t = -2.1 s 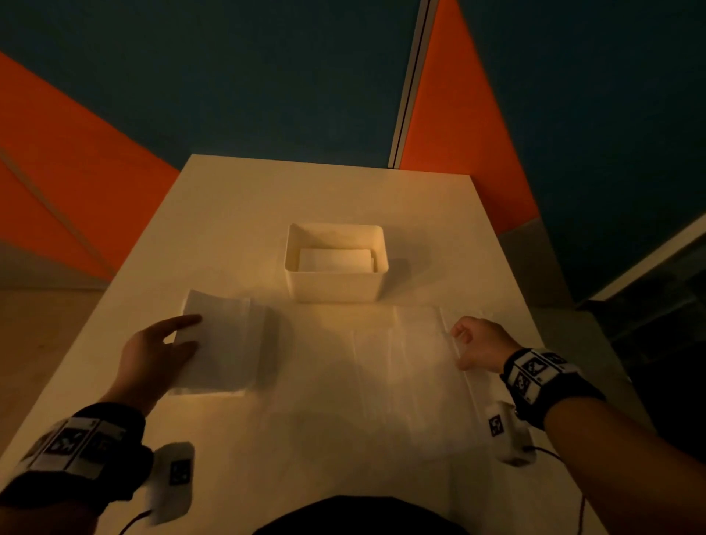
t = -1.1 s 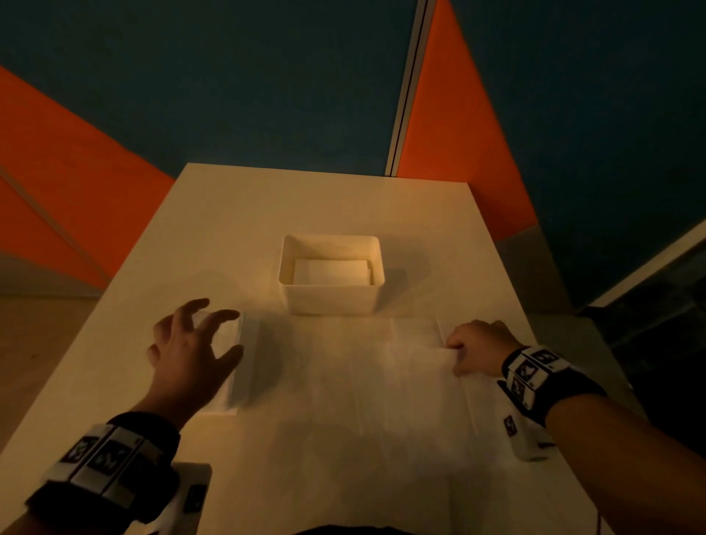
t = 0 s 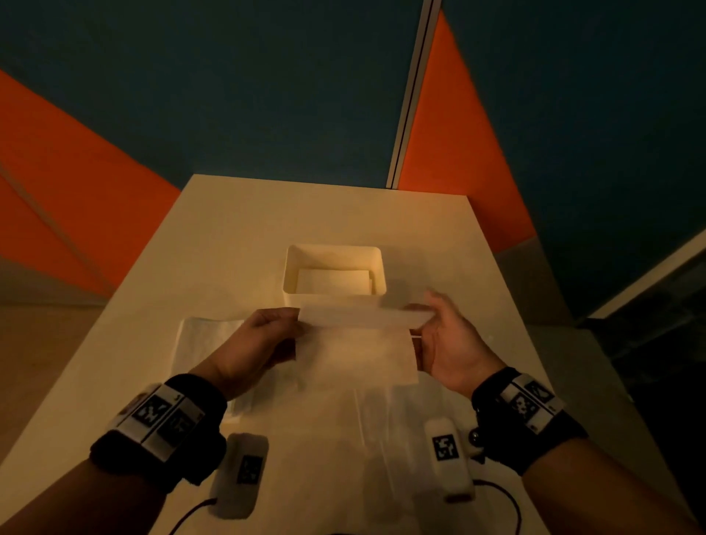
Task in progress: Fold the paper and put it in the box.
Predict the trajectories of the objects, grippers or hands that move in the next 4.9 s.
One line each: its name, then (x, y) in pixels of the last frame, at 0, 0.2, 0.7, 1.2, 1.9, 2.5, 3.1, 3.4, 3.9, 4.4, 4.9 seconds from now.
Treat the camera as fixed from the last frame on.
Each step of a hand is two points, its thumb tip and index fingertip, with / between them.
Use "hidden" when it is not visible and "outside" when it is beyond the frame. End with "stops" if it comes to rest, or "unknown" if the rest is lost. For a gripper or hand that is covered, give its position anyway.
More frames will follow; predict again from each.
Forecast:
white paper sheet: (356, 345) (350, 383) (225, 340) (210, 366) (207, 360) (207, 360) (207, 360) (207, 360) hidden hidden hidden
white paper sheet: hidden hidden (418, 406) (418, 406) (424, 410) (370, 353) (361, 357) (353, 417) (214, 359) (214, 362) (206, 347)
left hand: (306, 322)/(330, 324) (318, 314)/(343, 343) (211, 343)/(216, 315) (188, 367)/(196, 344) (203, 382)/(197, 345) (337, 341)/(343, 345) (309, 329)/(328, 336) (343, 393)/(359, 377) (203, 360)/(212, 333) (204, 376)/(205, 356) (227, 383)/(211, 358)
right hand: (410, 301)/(389, 314) (371, 361)/(374, 337) (422, 350)/(421, 343) (461, 369)/(452, 358) (440, 388)/(438, 361) (387, 324)/(379, 312) (418, 317)/(394, 333) (365, 389)/(345, 353) (436, 339)/(434, 326) (449, 371)/(442, 329) (445, 377)/(436, 329)

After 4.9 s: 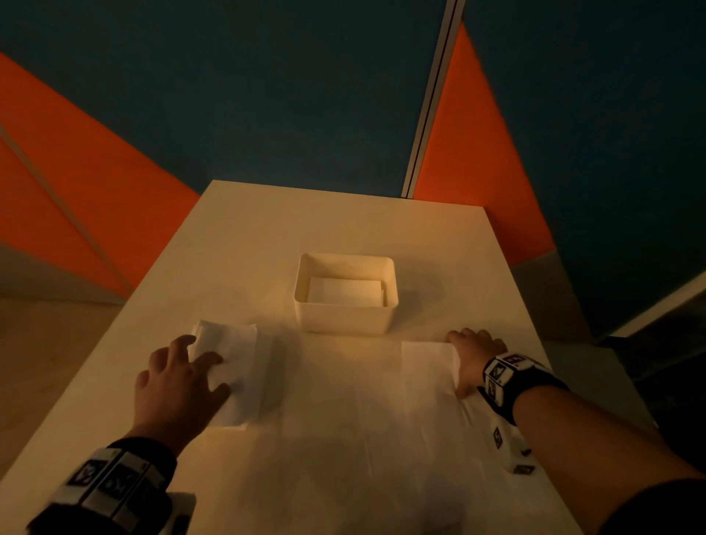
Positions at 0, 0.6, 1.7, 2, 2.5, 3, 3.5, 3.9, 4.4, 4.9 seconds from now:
white paper sheet: (436, 397) (428, 357) (355, 369) (337, 406) (222, 367) (224, 380) (224, 370) stops
white paper sheet: hidden hidden hidden hidden (395, 429) (395, 429) (397, 427) (400, 376) (380, 337) (357, 344)
left hand: (236, 390)/(221, 364) (307, 377)/(299, 351) (319, 332)/(342, 337) (326, 379)/(351, 367) (205, 361)/(209, 332) (211, 393)/(206, 370) (242, 378)/(234, 339) (325, 389)/(326, 375) (345, 335)/(346, 314) (323, 328)/(315, 271)
right hand: (456, 394)/(448, 343) (426, 330)/(423, 327) (380, 369)/(379, 315) (360, 376)/(350, 326) (425, 378)/(421, 354) (425, 413)/(417, 362) (410, 417)/(401, 366) (409, 354)/(408, 351) (398, 322)/(388, 296) (396, 334)/(387, 310)

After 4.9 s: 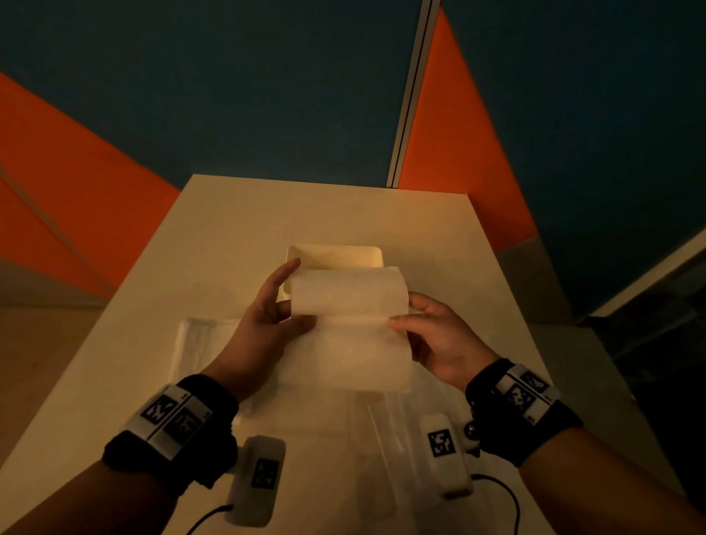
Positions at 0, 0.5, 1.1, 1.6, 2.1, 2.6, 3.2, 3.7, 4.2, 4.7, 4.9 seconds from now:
white paper sheet: (349, 329) (353, 348) (311, 403) (201, 375) (200, 370) (200, 370) (200, 370) (200, 370) (200, 370) (200, 370) hidden
white paper sheet: hidden hidden hidden (432, 424) (432, 424) (435, 431) (407, 396) (353, 333) (358, 346) (315, 380) (232, 354)
left hand: (314, 318)/(303, 261) (296, 323)/(305, 276) (309, 386)/(329, 374) (193, 374)/(203, 353) (199, 388)/(202, 363) (193, 377)/(194, 345) (294, 356)/(277, 332) (331, 321)/(332, 303) (302, 297)/(330, 312) (299, 371)/(313, 337) (219, 347)/(227, 318)
right hand: (386, 321)/(376, 297) (409, 304)/(382, 305) (355, 359)/(347, 316) (458, 357)/(443, 334) (455, 412)/(440, 371) (452, 411)/(444, 382) (393, 342)/(392, 335) (387, 312)/(383, 292) (398, 301)/(396, 314) (370, 352)/(368, 333) (436, 361)/(419, 341)

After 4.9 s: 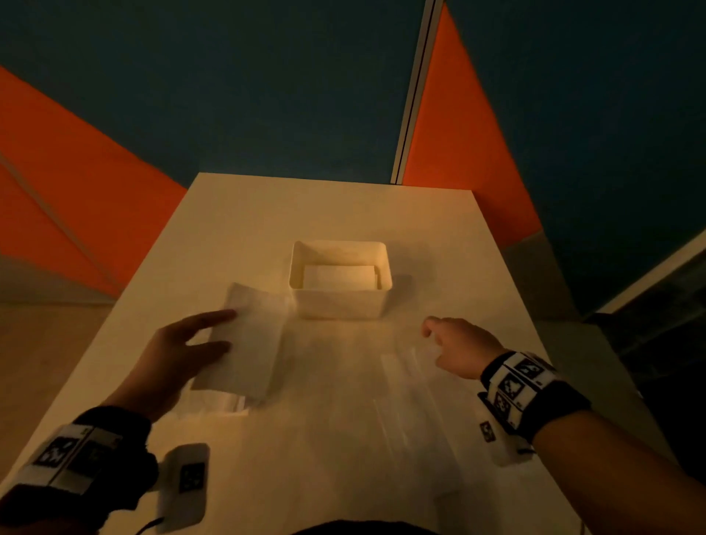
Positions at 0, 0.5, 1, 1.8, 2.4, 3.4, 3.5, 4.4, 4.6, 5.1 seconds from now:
white paper sheet: (244, 341) (221, 363) (219, 344) (219, 344) (219, 344) (219, 344) hidden hidden hidden hidden
white paper sheet: (447, 408) (447, 408) (447, 398) (445, 339) (356, 310) (256, 330) (229, 340) (222, 363) (222, 363) (233, 364)
white paper sheet: hidden hidden hidden hidden hidden (419, 409) (419, 409) (422, 398) (432, 394) (430, 353)
left hand: (228, 340)/(235, 311) (203, 371)/(203, 343) (215, 379)/(198, 339) (317, 347)/(320, 333) (327, 303)/(337, 288) (239, 330)/(248, 304) (211, 341)/(217, 313) (221, 379)/(205, 353) (224, 373)/(207, 348) (217, 431)/(231, 324)
right hand: (441, 354)/(424, 334) (459, 384)/(439, 341) (460, 381)/(449, 337) (435, 306)/(436, 299) (386, 311)/(381, 286) (408, 333)/(405, 317) (432, 343)/(429, 328) (441, 389)/(430, 341) (438, 369)/(435, 345) (432, 336)/(425, 329)

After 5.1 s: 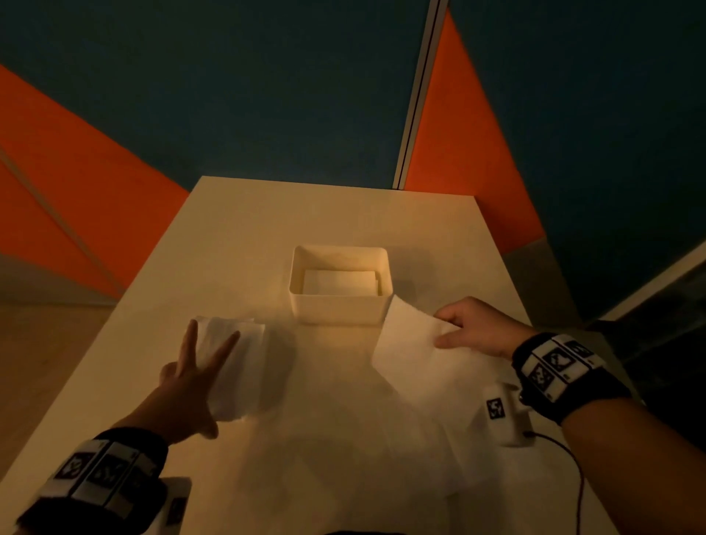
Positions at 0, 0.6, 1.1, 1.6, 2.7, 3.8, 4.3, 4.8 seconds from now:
white paper sheet: (232, 370) (216, 344) (216, 344) (216, 344) hidden hidden hidden hidden
white paper sheet: (430, 362) (389, 335) (367, 324) (352, 388) (225, 365) (212, 346) stops
white paper sheet: hidden hidden hidden hidden (456, 420) (370, 334) (360, 357) (347, 399)
left hand: (215, 437)/(231, 330) (317, 371)/(303, 318) (342, 314)/(353, 308) (345, 372)/(362, 352) (214, 384)/(214, 357) (345, 344)/(347, 343) (323, 329)/(338, 327) (339, 385)/(360, 364)
right hand: (433, 344)/(425, 337) (412, 312)/(402, 288) (408, 309)/(395, 294) (370, 358)/(362, 314) (446, 420)/(430, 372) (395, 313)/(386, 300) (412, 314)/(395, 317) (363, 367)/(353, 325)

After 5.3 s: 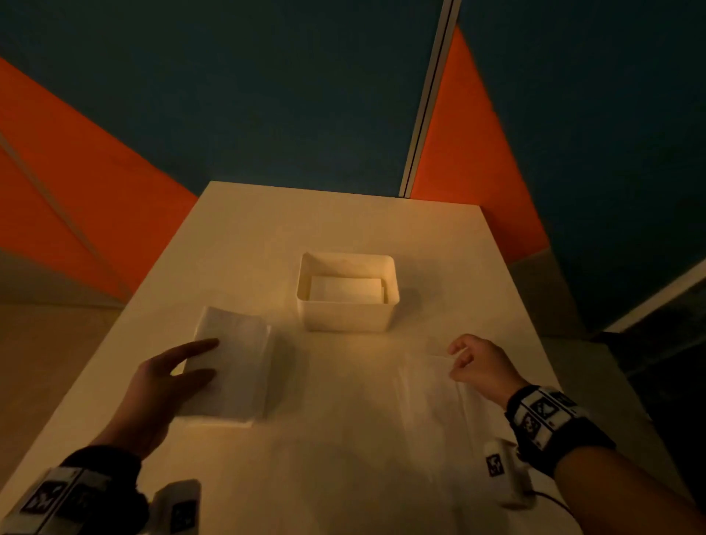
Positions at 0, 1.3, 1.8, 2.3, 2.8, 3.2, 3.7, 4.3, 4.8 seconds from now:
white paper sheet: (443, 417) (459, 420) (393, 361) (366, 367) (342, 407) (229, 365) (231, 371) (241, 370) (241, 370)
left hand: (211, 370)/(216, 340) (264, 379)/(256, 343) (362, 356)/(366, 343) (325, 349)/(346, 337) (333, 391)/(356, 367) (213, 361)/(217, 332) (209, 383)/(218, 355) (225, 387)/(221, 355) (254, 392)/(248, 344)
right hand: (453, 376)/(449, 360) (458, 375)/(462, 379) (408, 322)/(404, 318) (425, 321)/(400, 330) (365, 371)/(358, 340) (452, 379)/(449, 358) (473, 402)/(458, 369) (451, 397)/(448, 351) (453, 396)/(453, 350)

